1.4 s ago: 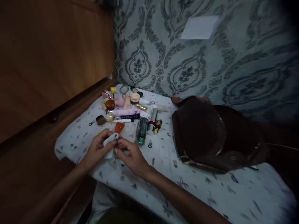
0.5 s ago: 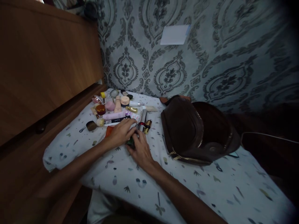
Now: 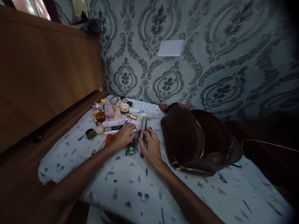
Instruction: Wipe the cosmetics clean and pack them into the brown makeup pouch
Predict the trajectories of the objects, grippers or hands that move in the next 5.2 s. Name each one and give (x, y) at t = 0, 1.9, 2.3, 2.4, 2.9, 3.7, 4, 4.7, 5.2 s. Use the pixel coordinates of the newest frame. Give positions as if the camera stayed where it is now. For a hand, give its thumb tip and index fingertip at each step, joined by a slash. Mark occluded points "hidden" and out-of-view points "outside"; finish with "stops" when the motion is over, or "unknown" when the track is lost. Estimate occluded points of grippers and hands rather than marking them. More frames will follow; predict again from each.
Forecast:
white wipe: (134, 132) hidden hidden hidden hidden (133, 133) (128, 130) (125, 129) (143, 123)
square gold compact with black disc: hidden hidden (98, 98) (95, 99) (106, 103) (150, 123) (152, 129) (147, 132) (153, 138)
left hand: (135, 131)/(137, 131) (132, 133)/(134, 130) (133, 132)/(134, 129) (133, 132)/(134, 129) (132, 132)/(133, 130) (136, 138)/(135, 132) (128, 135)/(131, 129) (127, 130)/(129, 127) (146, 123)/(148, 123)
right hand: (140, 138)/(140, 132) (103, 109)/(104, 105) (94, 93)/(95, 95) (92, 90)/(91, 97) (102, 94)/(104, 99) (155, 115)/(150, 116) (160, 124)/(155, 122) (153, 125)/(147, 126) (161, 132)/(155, 130)

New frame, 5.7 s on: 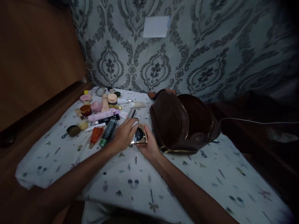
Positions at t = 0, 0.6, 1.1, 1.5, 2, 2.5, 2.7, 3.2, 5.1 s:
white wipe: (135, 124) (139, 126) (131, 126) (130, 128) (133, 130) (131, 125) (128, 124) stops
square gold compact with black disc: (139, 134) (138, 140) (136, 138) (140, 132) (143, 128) (142, 125) (138, 127) (137, 128) (135, 125)
left hand: (137, 124)/(140, 123) (140, 128)/(143, 124) (134, 118)/(134, 119) (131, 116)/(132, 118) (134, 119)/(137, 116) (134, 120)/(134, 116) (130, 115)/(130, 116) (128, 115)/(130, 115) (126, 113)/(128, 110)
right hand: (142, 124)/(139, 125) (138, 126)/(137, 128) (140, 127)/(136, 127) (143, 124)/(141, 125) (149, 121)/(143, 122) (146, 123)/(145, 121) (141, 126)/(143, 125) (138, 130)/(140, 119) (137, 129)/(138, 123)

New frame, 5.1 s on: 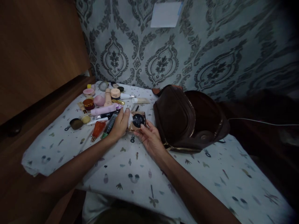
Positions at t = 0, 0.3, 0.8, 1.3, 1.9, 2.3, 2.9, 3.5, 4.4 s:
white wipe: (129, 118) (132, 121) (131, 121) (132, 121) (136, 117) (139, 116) (141, 120) (129, 119) (133, 123)
square gold compact with black disc: (138, 121) (142, 119) (144, 115) (142, 117) (142, 118) (139, 124) (144, 115) (141, 120) (144, 123)
left hand: (129, 107)/(131, 105) (134, 112)/(135, 109) (136, 112)/(137, 109) (134, 111)/(134, 106) (135, 116)/(137, 104) (138, 118)/(138, 116) (140, 122)/(141, 119) (131, 109)/(129, 110) (136, 119)/(135, 118)
right hand: (140, 124)/(141, 119) (146, 120)/(148, 120) (151, 117)/(149, 121) (141, 123)/(143, 117) (143, 123)/(145, 119) (141, 127)/(141, 121) (150, 119)/(150, 120) (146, 120)/(144, 117) (150, 119)/(142, 119)

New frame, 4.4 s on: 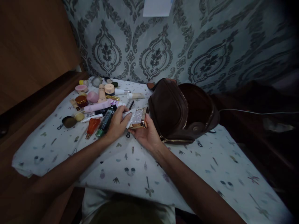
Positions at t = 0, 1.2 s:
white wipe: (128, 118) (138, 126)
square gold compact with black disc: (138, 118) (147, 115)
left hand: (130, 113)/(129, 113) (135, 126)/(140, 125)
right hand: (144, 113)/(136, 113) (155, 110)/(147, 111)

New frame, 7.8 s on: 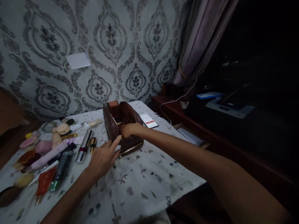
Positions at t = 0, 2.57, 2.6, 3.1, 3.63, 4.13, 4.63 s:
white wipe: (117, 148) (116, 153) (116, 154) (47, 146) (1, 167) hidden hidden
left hand: (117, 148)/(120, 136) (116, 154)/(120, 139) (115, 155)/(119, 140) (55, 145)/(57, 143) outside/(1, 157) (34, 140)/(23, 146) (33, 133)/(24, 140)
right hand: (125, 138)/(121, 137) (122, 133)/(121, 135) (122, 131)/(121, 133) (90, 160)/(85, 161) (68, 169)/(63, 169) (69, 172)/(65, 174) (69, 172)/(64, 174)

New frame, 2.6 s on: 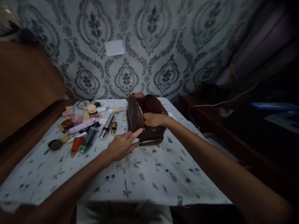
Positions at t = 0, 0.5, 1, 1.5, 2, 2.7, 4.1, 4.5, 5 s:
white wipe: (135, 141) (82, 119) (54, 125) hidden hidden (102, 131) (100, 132) (107, 134) (103, 134)
round pink compact: (68, 113) (68, 113) (68, 113) (67, 112) (66, 110) (110, 131) (110, 137) (114, 136) (116, 135)
left hand: (134, 142)/(140, 130) (88, 119)/(89, 118) (47, 117)/(54, 118) (71, 112)/(65, 115) (72, 106)/(66, 111) (110, 138)/(107, 122) (102, 128)/(104, 130) (107, 135)/(111, 129) (104, 134)/(107, 126)
right hand: (144, 123)/(142, 124) (115, 139)/(109, 138) (95, 141)/(90, 139) (95, 143)/(91, 143) (95, 143)/(91, 144) (115, 124)/(111, 124) (112, 133)/(110, 132) (116, 131)/(112, 131) (118, 132)/(112, 131)

